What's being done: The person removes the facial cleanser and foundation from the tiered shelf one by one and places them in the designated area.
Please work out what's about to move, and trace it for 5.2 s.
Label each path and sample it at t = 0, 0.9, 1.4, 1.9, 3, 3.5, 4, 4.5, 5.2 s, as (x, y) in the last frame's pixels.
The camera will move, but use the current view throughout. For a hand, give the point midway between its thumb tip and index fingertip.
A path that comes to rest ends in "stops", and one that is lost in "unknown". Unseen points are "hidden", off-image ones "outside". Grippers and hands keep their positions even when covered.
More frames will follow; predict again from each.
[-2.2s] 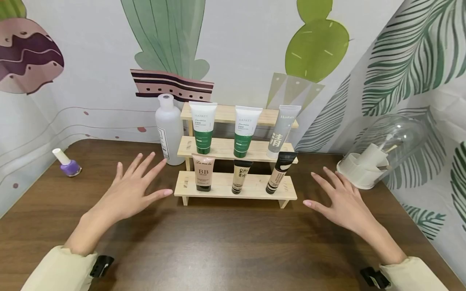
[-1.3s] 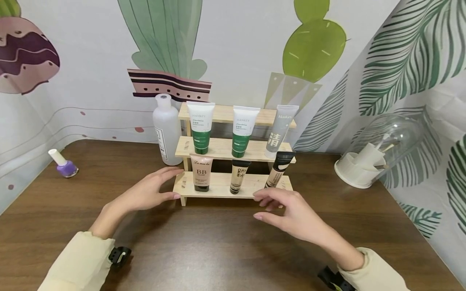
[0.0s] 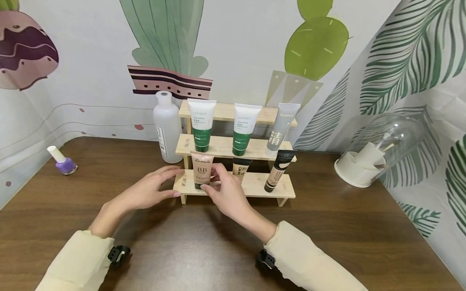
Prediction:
pink BB cream tube: (202, 171) (223, 197) (281, 204) (318, 185) (298, 170) (299, 166) stops
right hand: (205, 178) (228, 203) (286, 211) (322, 192) (305, 169) (304, 164) (304, 168) (303, 168) (312, 172)

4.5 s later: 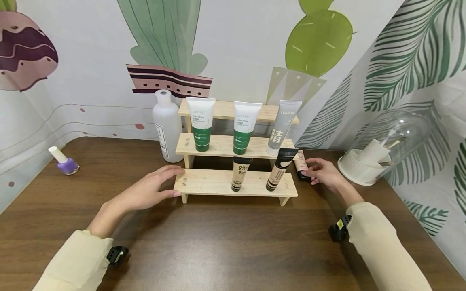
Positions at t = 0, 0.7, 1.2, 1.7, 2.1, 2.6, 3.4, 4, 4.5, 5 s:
small beige foundation tube: (240, 175) (240, 175) (240, 175) (240, 175) (240, 175) (240, 175) (239, 174) (246, 182) (277, 193) (315, 188)
right hand: (305, 167) (315, 171) (301, 187) (269, 199) (250, 191) (243, 183) (240, 180) (249, 191) (280, 200) (318, 194)

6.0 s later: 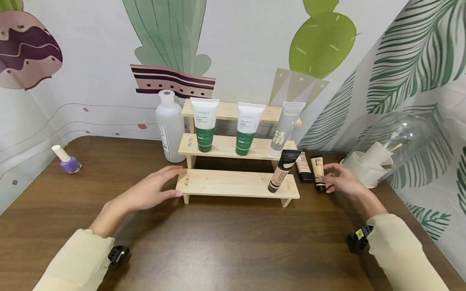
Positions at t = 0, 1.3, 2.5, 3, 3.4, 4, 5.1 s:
right hand: (324, 174) (318, 166) (323, 171) (321, 173) (301, 178) (285, 184) (279, 183)

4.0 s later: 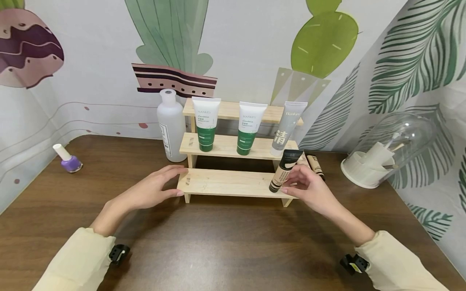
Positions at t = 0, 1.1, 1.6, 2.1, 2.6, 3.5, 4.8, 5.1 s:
black and peach foundation tube: (284, 171) (284, 171) (303, 168) (328, 162) (335, 165) (329, 173) (324, 165) (323, 165)
right hand: (287, 184) (281, 183) (300, 182) (328, 176) (339, 174) (333, 177) (328, 169) (331, 170)

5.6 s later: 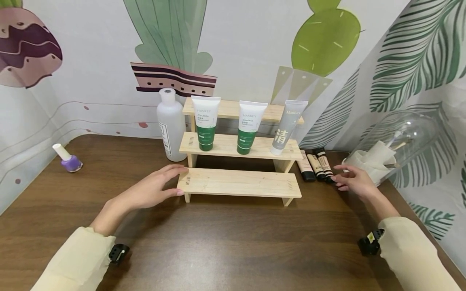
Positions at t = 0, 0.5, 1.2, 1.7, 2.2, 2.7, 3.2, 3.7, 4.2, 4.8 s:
right hand: (335, 174) (333, 174) (336, 171) (318, 171) (291, 171) (269, 172) (244, 169) (222, 154) (213, 140) (209, 134)

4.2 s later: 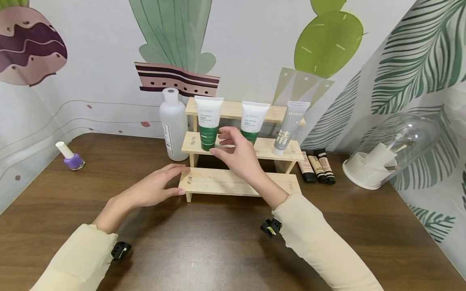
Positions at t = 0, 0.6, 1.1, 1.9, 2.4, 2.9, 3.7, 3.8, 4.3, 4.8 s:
white and green facial cleanser tube: (209, 124) (209, 124) (209, 123) (214, 136) (229, 151) (258, 166) (305, 187) (309, 188) (317, 196) (313, 199)
right hand: (216, 140) (212, 134) (211, 133) (217, 145) (235, 162) (264, 177) (310, 196) (314, 198) (323, 204) (320, 204)

